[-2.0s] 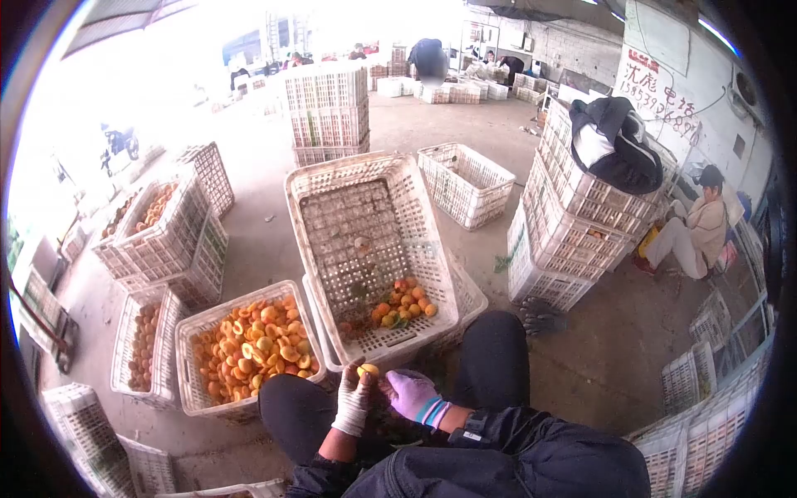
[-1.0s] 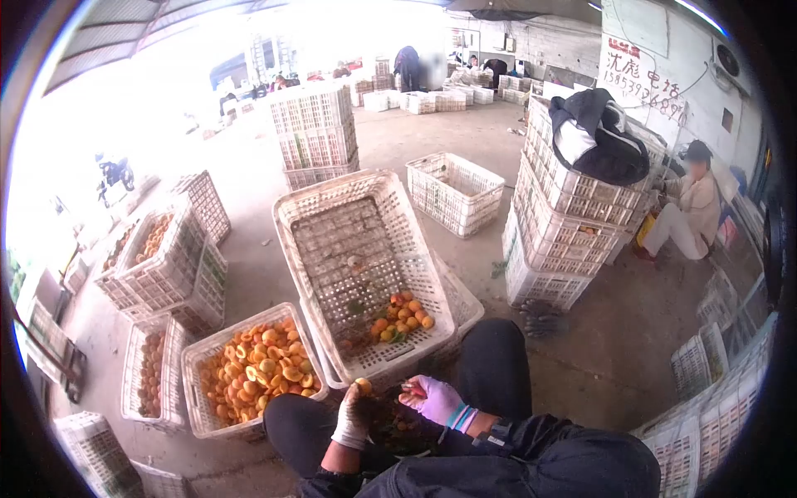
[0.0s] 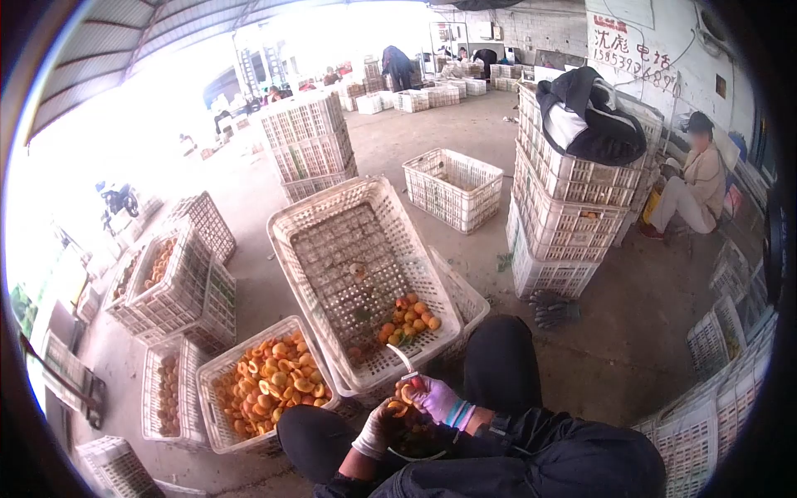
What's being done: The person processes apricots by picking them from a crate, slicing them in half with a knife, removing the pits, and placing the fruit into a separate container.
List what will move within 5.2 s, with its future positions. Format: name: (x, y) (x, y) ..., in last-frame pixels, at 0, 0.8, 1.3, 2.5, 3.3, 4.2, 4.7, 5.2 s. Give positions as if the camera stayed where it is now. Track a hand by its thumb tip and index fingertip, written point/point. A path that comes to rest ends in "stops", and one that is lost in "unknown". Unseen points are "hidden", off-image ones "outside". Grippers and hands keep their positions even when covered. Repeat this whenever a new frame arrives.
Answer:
small curved knife: (406, 365) (416, 365) (415, 368) (383, 379) (363, 332) (367, 324) (370, 316) (410, 373)
yellow-orange apricot: (403, 397) (410, 417) (407, 415) (387, 404) hidden hidden hidden hidden
orange apricot: hidden hidden hidden hidden hidden (360, 351) (365, 339) (380, 383)
left hand: (397, 404)/(407, 395) (419, 417)/(412, 410) (415, 410)/(412, 400) (384, 396)/(395, 390) (275, 369)/(289, 358) (286, 370)/(295, 360) (348, 371)/(347, 361) (383, 386)/(380, 371)
right hand: (407, 383)/(400, 379) (416, 382)/(413, 377) (415, 383)/(413, 378) (390, 393)/(386, 385) (359, 342)/(360, 345) (350, 348)/(357, 347) (369, 332)/(370, 332) (411, 375)/(406, 370)

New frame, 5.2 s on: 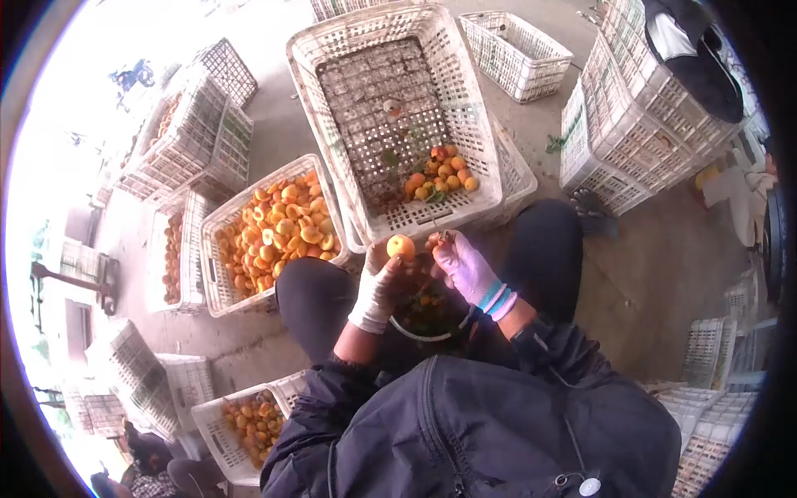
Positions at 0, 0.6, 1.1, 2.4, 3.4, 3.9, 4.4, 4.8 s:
small curved knife: (438, 240) (415, 258) (411, 261) (405, 262) (404, 274) (412, 253) (422, 222) (417, 233)
orange apricot: (400, 247) (389, 249) (385, 246) (385, 249) (361, 251) (406, 261) (402, 260) (410, 275)
left hand: (403, 252)/(401, 231) (391, 251)/(388, 229) (389, 247)/(384, 228) (388, 248)/(387, 231) (337, 244)/(382, 234) (390, 252)/(404, 239) (377, 244)/(407, 243) (407, 258)/(427, 260)
right hand: (439, 244)/(433, 236) (421, 264)/(427, 260) (416, 269)/(423, 260) (410, 267)/(414, 255) (424, 284)/(427, 269) (401, 270)/(406, 247) (419, 244)/(408, 234) (415, 263)/(412, 250)

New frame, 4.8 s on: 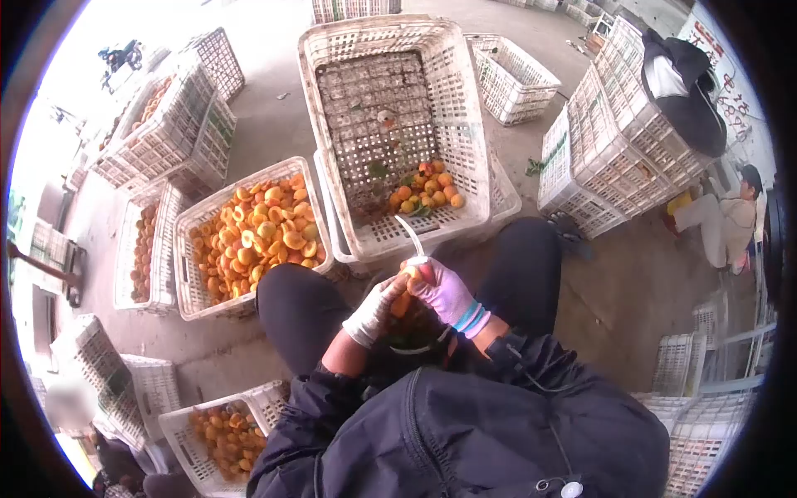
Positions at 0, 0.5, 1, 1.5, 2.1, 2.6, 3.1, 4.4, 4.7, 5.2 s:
small curved knife: (416, 245) (417, 270) (444, 243) (433, 244) (187, 440) hidden hidden hidden hidden (404, 226)
orange apricot: (406, 286) (410, 290) (411, 303) (353, 278) hidden hidden hidden hidden hidden hidden
orange apricot: hidden hidden hidden hidden hidden hidden (400, 194) (400, 194) (397, 192) (397, 262)
left hand: (405, 269)/(422, 272) (411, 280)/(416, 279) (412, 270)/(419, 281) (345, 244)/(355, 249) (330, 232)/(339, 224) (341, 239)/(349, 228) (341, 239)/(350, 229) (336, 235)/(346, 231) (343, 240)/(345, 229) (406, 265)/(395, 241)
right hand: (414, 275)/(409, 261) (416, 284)/(418, 265) (440, 269)/(438, 259) (436, 256)/(433, 240) (393, 343)/(369, 307) (378, 411)/(350, 389) (361, 437)/(332, 422) (401, 187)/(404, 182) (397, 181)/(406, 183) (418, 238)/(408, 258)

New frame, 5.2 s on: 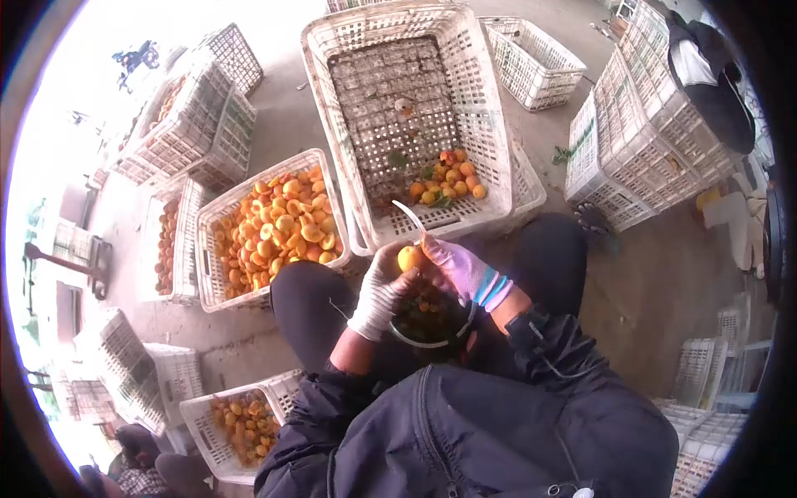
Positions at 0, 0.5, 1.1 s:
small curved knife: (416, 223) (419, 270) (411, 274)
left hand: (418, 263)/(408, 238) (399, 260)/(392, 240) (401, 265)/(390, 243)
right hand: (429, 236)/(421, 256) (431, 279)/(431, 274) (416, 279)/(424, 275)

